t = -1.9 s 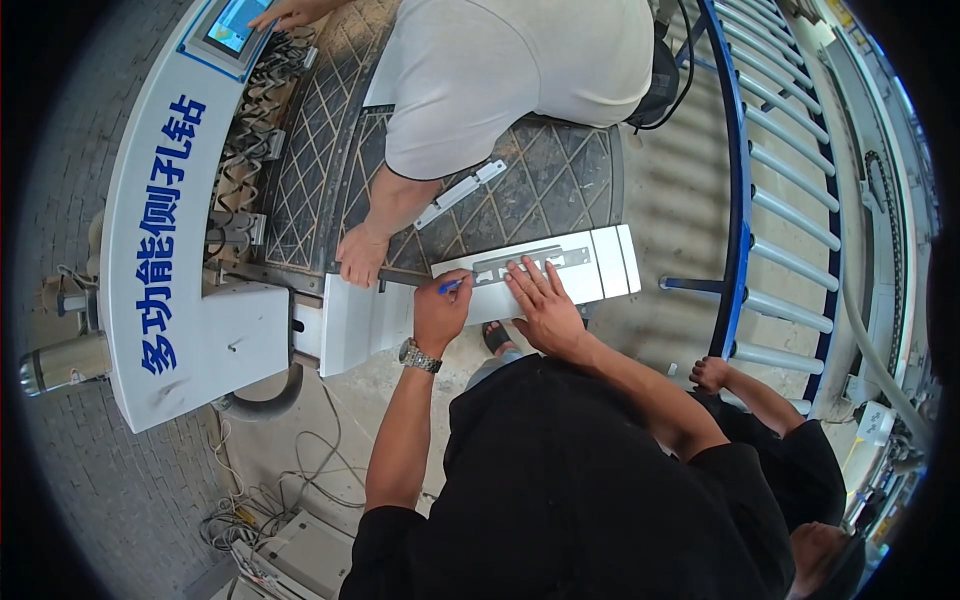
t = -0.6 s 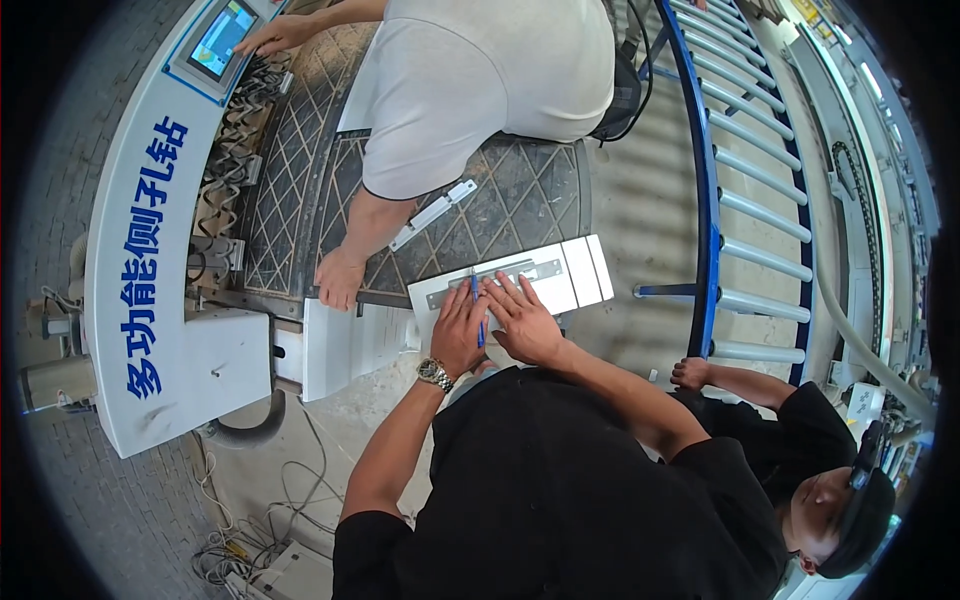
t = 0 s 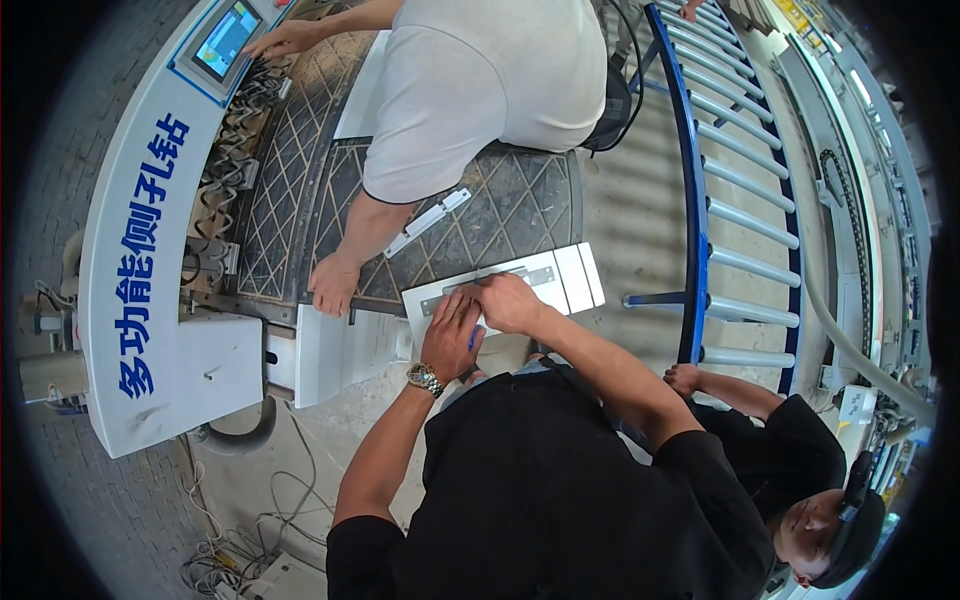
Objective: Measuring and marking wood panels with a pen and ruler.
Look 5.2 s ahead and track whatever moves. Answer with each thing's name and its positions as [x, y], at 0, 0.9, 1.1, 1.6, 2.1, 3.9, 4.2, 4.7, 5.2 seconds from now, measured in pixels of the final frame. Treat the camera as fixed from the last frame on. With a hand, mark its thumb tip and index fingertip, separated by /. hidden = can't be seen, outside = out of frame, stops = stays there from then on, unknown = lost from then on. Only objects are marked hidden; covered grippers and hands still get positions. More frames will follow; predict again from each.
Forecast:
blue pen: [473, 337] [567, 254] [563, 257] [558, 252] [575, 244] [589, 264] [589, 267] [546, 305] [514, 316]
right hand: [478, 312]/[468, 291] [542, 261]/[543, 258] [541, 265]/[543, 261] [540, 265]/[539, 262] [557, 258]/[559, 255] [567, 273]/[568, 272] [567, 276]/[568, 274] [531, 303]/[528, 293] [499, 315]/[493, 305]

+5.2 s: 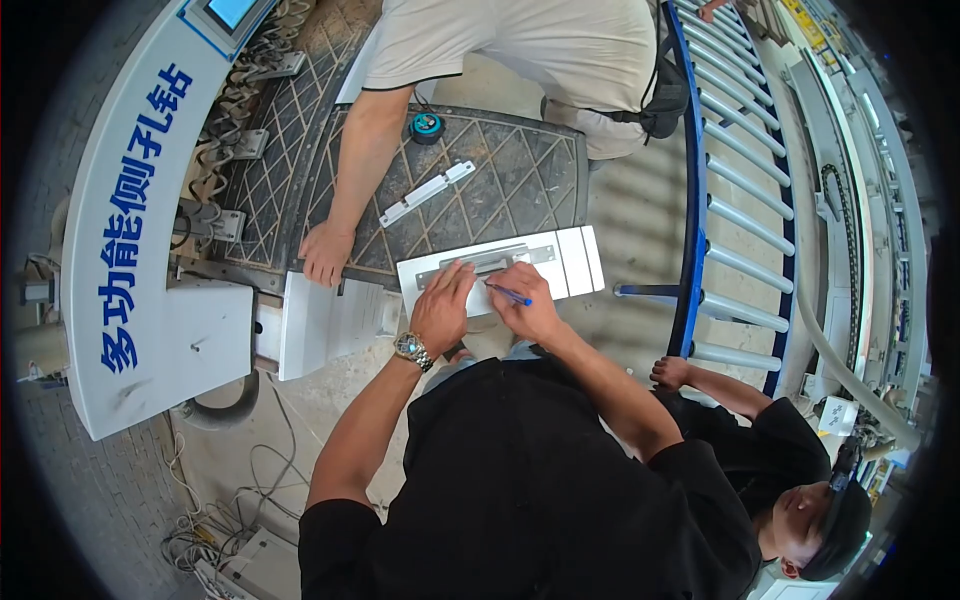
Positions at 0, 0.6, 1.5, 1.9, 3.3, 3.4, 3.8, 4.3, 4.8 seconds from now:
blue pen: [511, 294] [562, 270] [568, 271] [562, 273] [492, 298] [491, 297] [539, 287] [582, 282] [565, 263]
right hand: [496, 292]/[491, 282] [554, 270]/[552, 249] [557, 267]/[560, 250] [554, 265]/[552, 252] [478, 297]/[479, 286] [479, 297]/[479, 285] [524, 285]/[526, 273] [558, 274]/[561, 263] [553, 267]/[553, 249]

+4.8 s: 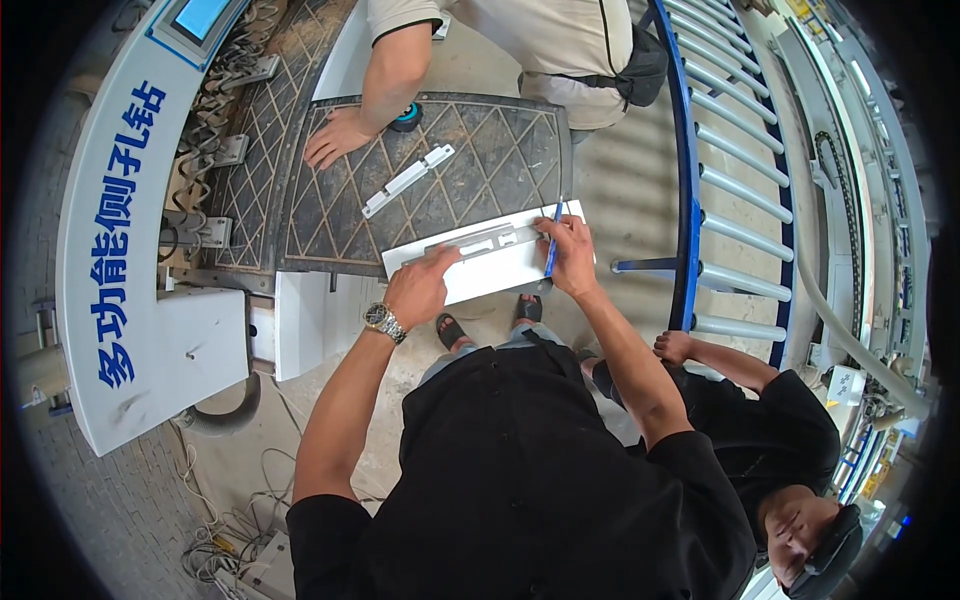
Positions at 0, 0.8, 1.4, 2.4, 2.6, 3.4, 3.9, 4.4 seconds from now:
blue pen: [554, 240] [555, 246] [554, 243] [563, 249] [557, 233] [534, 236] [542, 222] [550, 234]
left hand: [434, 281]/[453, 253] [441, 285]/[455, 255] [448, 287]/[459, 257] [455, 284]/[464, 257] unknown
right hand: [542, 245]/[540, 227] [542, 247]/[540, 228] [542, 242]/[541, 228] [539, 233]/[539, 223] [529, 231]/[529, 231] stops

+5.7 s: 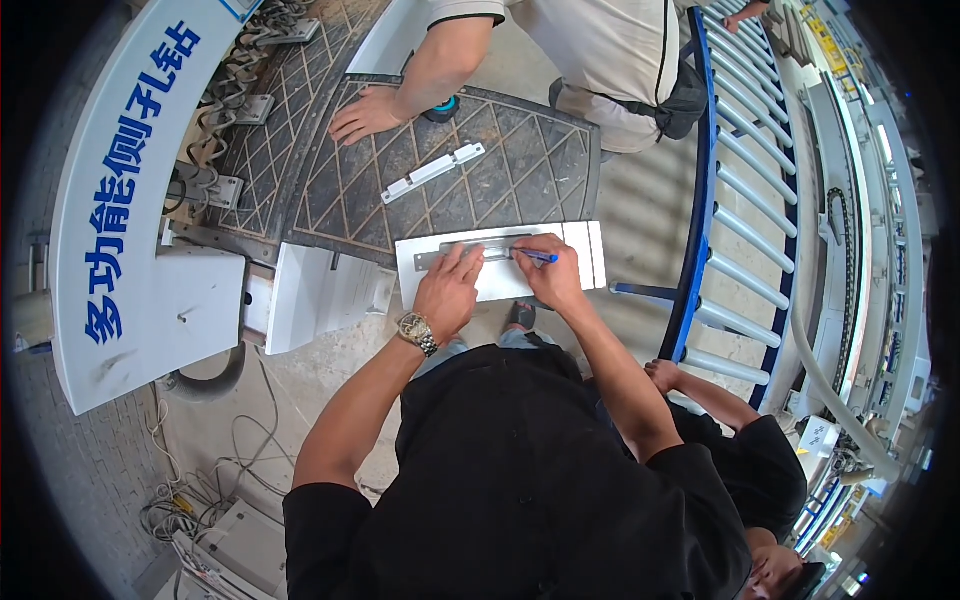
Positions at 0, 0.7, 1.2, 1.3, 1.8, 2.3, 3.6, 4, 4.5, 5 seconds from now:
blue pen: [537, 255] [544, 254] [535, 251] [532, 249] [580, 234] [567, 232] [471, 206] [450, 209] stops
right hand: [517, 255]/[520, 246] [520, 257]/[523, 250] [517, 258]/[518, 249] [517, 257]/[518, 249] [555, 233]/[557, 230] [545, 233]/[548, 230] [463, 225]/[466, 222] [447, 227]/[452, 224] [445, 228]/[447, 223] [443, 231]/[444, 228]

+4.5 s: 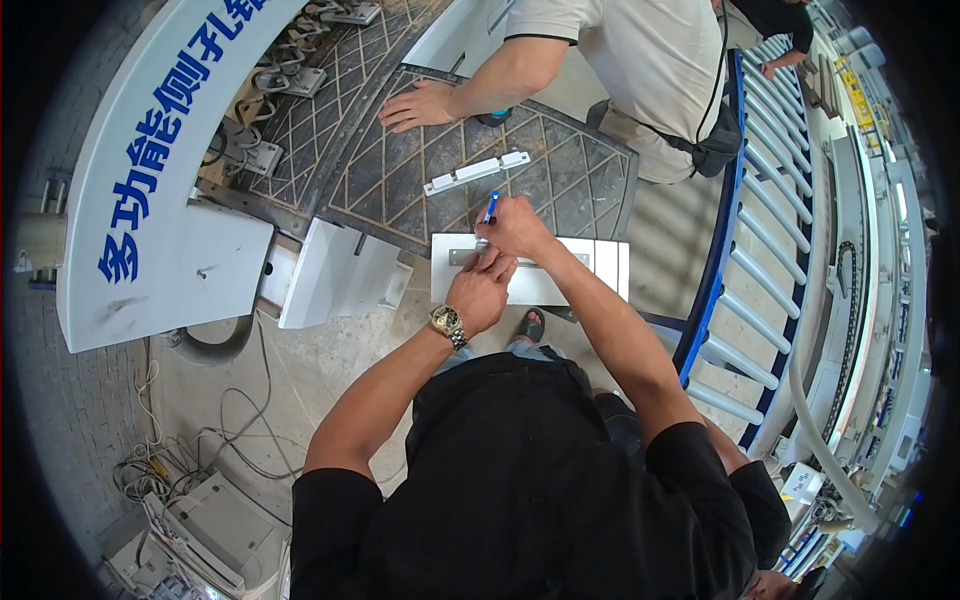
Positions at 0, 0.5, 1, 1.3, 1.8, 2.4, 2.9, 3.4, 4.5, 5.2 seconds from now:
blue pen: [490, 208] [486, 211] [591, 211] [660, 287] [639, 294] [618, 320] [627, 328] [631, 314] [658, 299] [643, 326]
slotted flat metal plate: [507, 258] [508, 256] [514, 255] [531, 264] [504, 317] [436, 303] [470, 308] [442, 365] [417, 387] [461, 320]
left hand: [502, 289]/[513, 262] [501, 289]/[512, 264] [504, 282]/[510, 263] [509, 289]/[508, 279] [473, 349]/[471, 341] [446, 336]/[430, 324] [473, 334]/[467, 325] [449, 375]/[443, 371] [427, 402]/[421, 405] [430, 330]/[430, 332]
right hand: [480, 229]/[482, 224] [479, 231]/[479, 229] [555, 213]/[554, 213] [644, 268]/[642, 264] [634, 280]/[639, 268] [603, 307]/[602, 312] [604, 322]/[603, 334] [606, 315]/[603, 316] [642, 284]/[632, 289] [661, 304]/[659, 305]

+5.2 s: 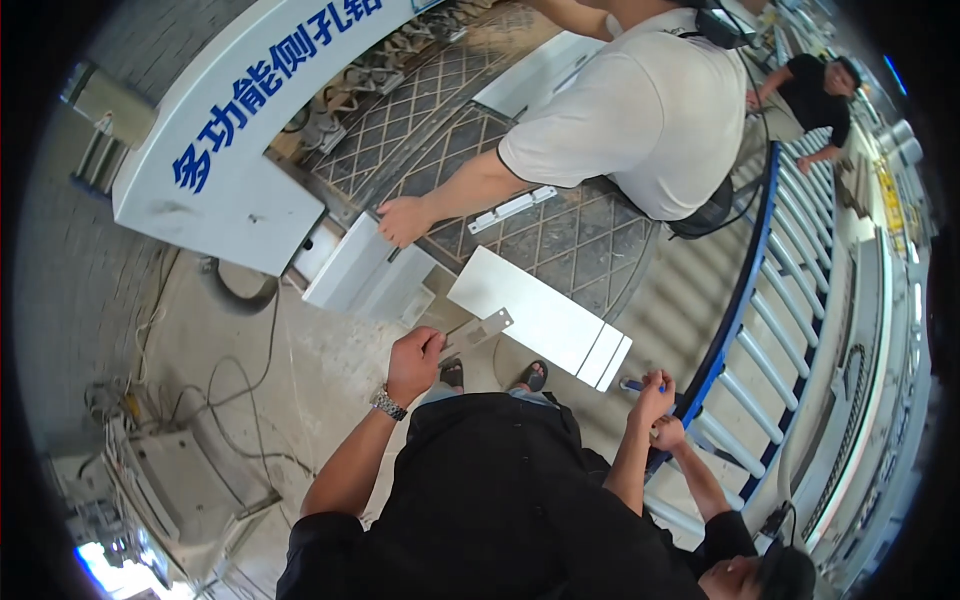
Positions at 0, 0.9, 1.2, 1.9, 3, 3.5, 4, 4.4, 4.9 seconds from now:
blue pen: [639, 385] [598, 370] [606, 362] [604, 347] stops
slotted flat metal plate: [471, 334] [494, 323] [527, 312] stops
left hand: [440, 336]/[440, 339] [486, 329]/[484, 336] [524, 321]/[524, 330] [520, 324]/[502, 293] [521, 324]/[502, 295] [523, 327]/[500, 295] [528, 326]/[498, 295] stops
right hand: [660, 367]/[658, 368] [587, 358]/[590, 350] [590, 357]/[598, 343] [584, 350]/[593, 332] stops

